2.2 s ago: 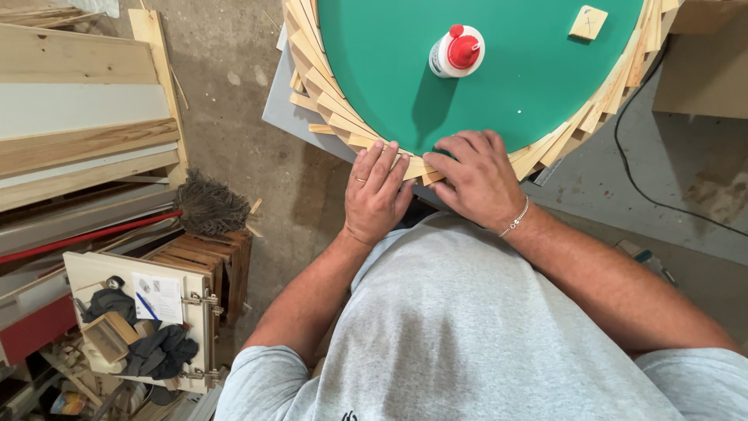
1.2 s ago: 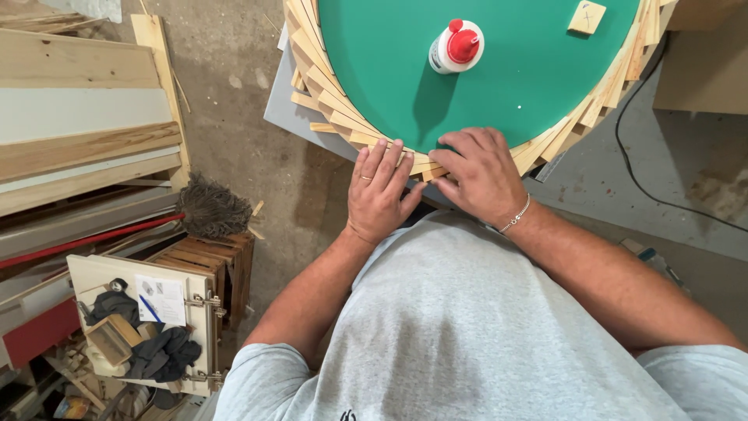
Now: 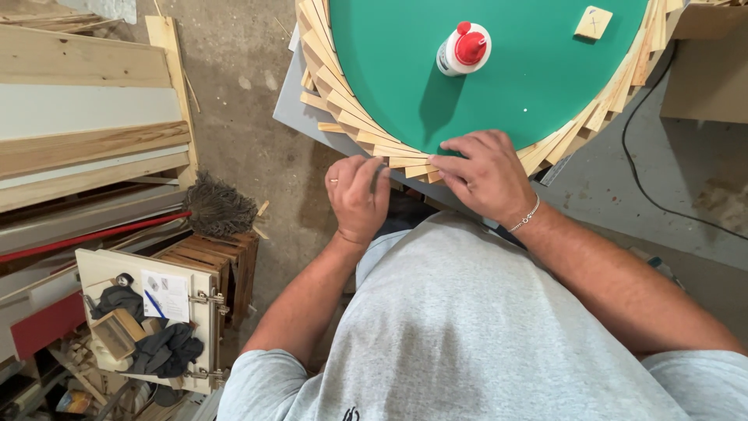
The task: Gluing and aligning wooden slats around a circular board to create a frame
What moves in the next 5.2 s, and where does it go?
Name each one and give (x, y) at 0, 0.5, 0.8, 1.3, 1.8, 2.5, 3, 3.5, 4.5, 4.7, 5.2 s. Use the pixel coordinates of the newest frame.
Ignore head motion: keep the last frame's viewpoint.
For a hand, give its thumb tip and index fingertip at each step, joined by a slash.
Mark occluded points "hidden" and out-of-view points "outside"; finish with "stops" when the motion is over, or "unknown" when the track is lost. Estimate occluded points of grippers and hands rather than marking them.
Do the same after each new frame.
left hand: (387, 169)/(381, 158) (389, 162)/(382, 163) (407, 171)/(404, 159) (438, 181)/(433, 165) (447, 168)/(442, 155) (452, 171)/(439, 151) (455, 174)/(442, 149) (471, 176)/(469, 160) (376, 120)/(360, 92) (362, 104)/(345, 80) (331, 78)/(323, 68)
right hand: (442, 172)/(434, 162) (440, 173)/(432, 163) (451, 165)/(445, 159) (467, 198)/(461, 185) (465, 223)/(453, 182) (490, 219)/(465, 182) (503, 222)/(474, 187) (514, 210)/(492, 175) (500, 203)/(478, 173) (455, 180)/(444, 143) (357, 82)/(352, 72)

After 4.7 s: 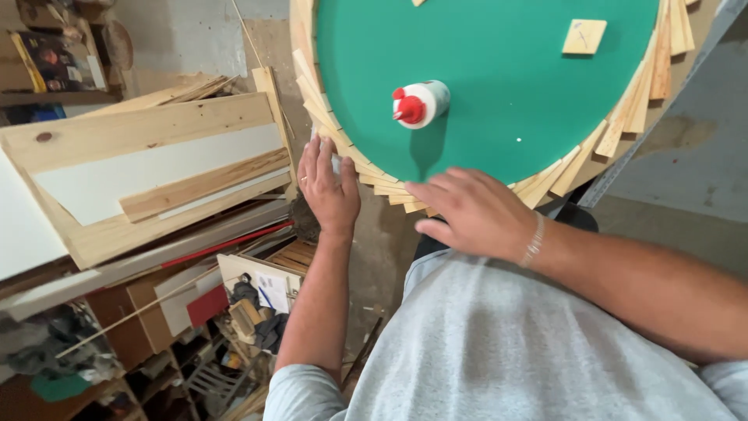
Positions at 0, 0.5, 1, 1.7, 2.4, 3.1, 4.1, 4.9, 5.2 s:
thin pine slat: hidden (357, 156) (357, 156) (357, 156) (357, 156) (357, 156) (348, 142) stops
left hand: (348, 158)/(330, 141) (326, 137)/(319, 129) (322, 123)/(299, 107) (312, 116)/(288, 92) (327, 113)/(308, 98) (333, 149)/(308, 128) (335, 148)/(310, 129) (330, 138)/(317, 127) (327, 139)/(315, 128)
right hand: (421, 230)/(410, 194) (347, 137)/(345, 127) (338, 133)/(325, 126) (350, 136)/(328, 128) (353, 133)/(346, 128) (357, 145)/(354, 139) (371, 161)/(373, 156) stops

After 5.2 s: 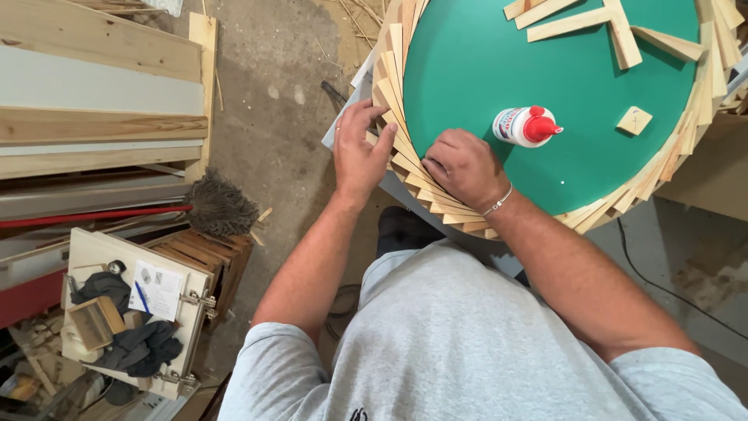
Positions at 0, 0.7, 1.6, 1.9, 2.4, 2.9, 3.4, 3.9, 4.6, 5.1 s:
thin pine slat: (403, 143) (406, 147) (403, 151) (406, 154) (406, 153) (406, 150) (407, 153) (413, 165) (413, 165) hidden
left hand: (392, 126)/(384, 110) (389, 122)/(383, 109) (394, 122)/(379, 102) (388, 147)/(378, 136) (403, 155)/(387, 138) (398, 148)/(384, 132) (407, 154)/(383, 129) (375, 145)/(374, 126) (406, 162)/(384, 133) (424, 168)/(391, 135)
right hand: (422, 158)/(433, 160) (425, 160)/(434, 162) (423, 153)/(429, 155) (440, 173)/(443, 171) (439, 175)/(448, 178) (435, 173)/(437, 173) (433, 168)/(436, 169) (439, 171)/(434, 164) (450, 180)/(438, 172) (454, 183)/(441, 175)

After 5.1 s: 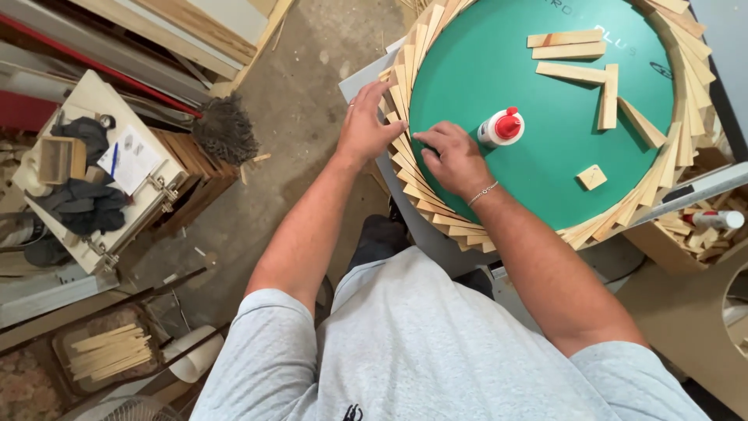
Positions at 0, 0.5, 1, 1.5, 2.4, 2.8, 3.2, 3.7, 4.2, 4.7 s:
left hand: (405, 125)/(391, 84) (407, 133)/(393, 96) (389, 85)/(389, 59) (393, 86)/(398, 73) (397, 100)/(392, 67) (404, 70)/(400, 39) (406, 74)/(403, 43) (416, 48)/(415, 10) (417, 55)/(419, 24) (415, 54)/(419, 25)
right hand: (423, 151)/(416, 138) (423, 151)/(415, 143) (421, 135)/(407, 117) (424, 133)/(408, 125) (419, 140)/(407, 124) (424, 130)/(413, 106) (424, 128)/(411, 107) (423, 125)/(414, 101) (422, 125)/(418, 90) (424, 119)/(415, 90)

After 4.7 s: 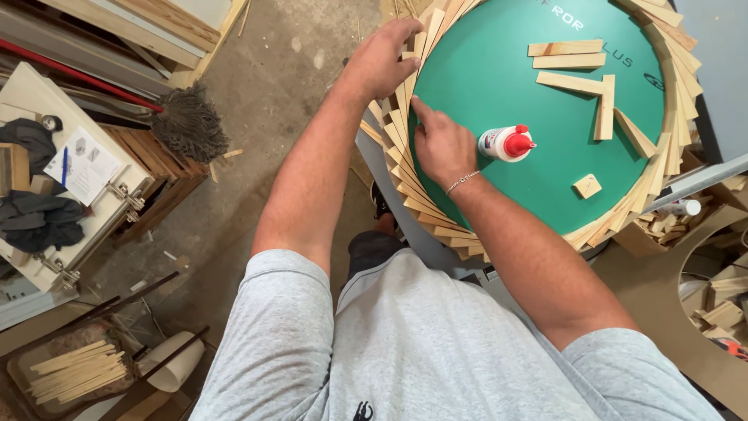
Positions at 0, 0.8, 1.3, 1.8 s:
left hand: (416, 62)/(420, 32) (424, 47)/(434, 11) (421, 48)/(427, 21) (406, 55)/(398, 22)
right hand: (424, 130)/(414, 99) (422, 120)/(421, 81) (423, 119)/(418, 81) (424, 128)/(419, 93)

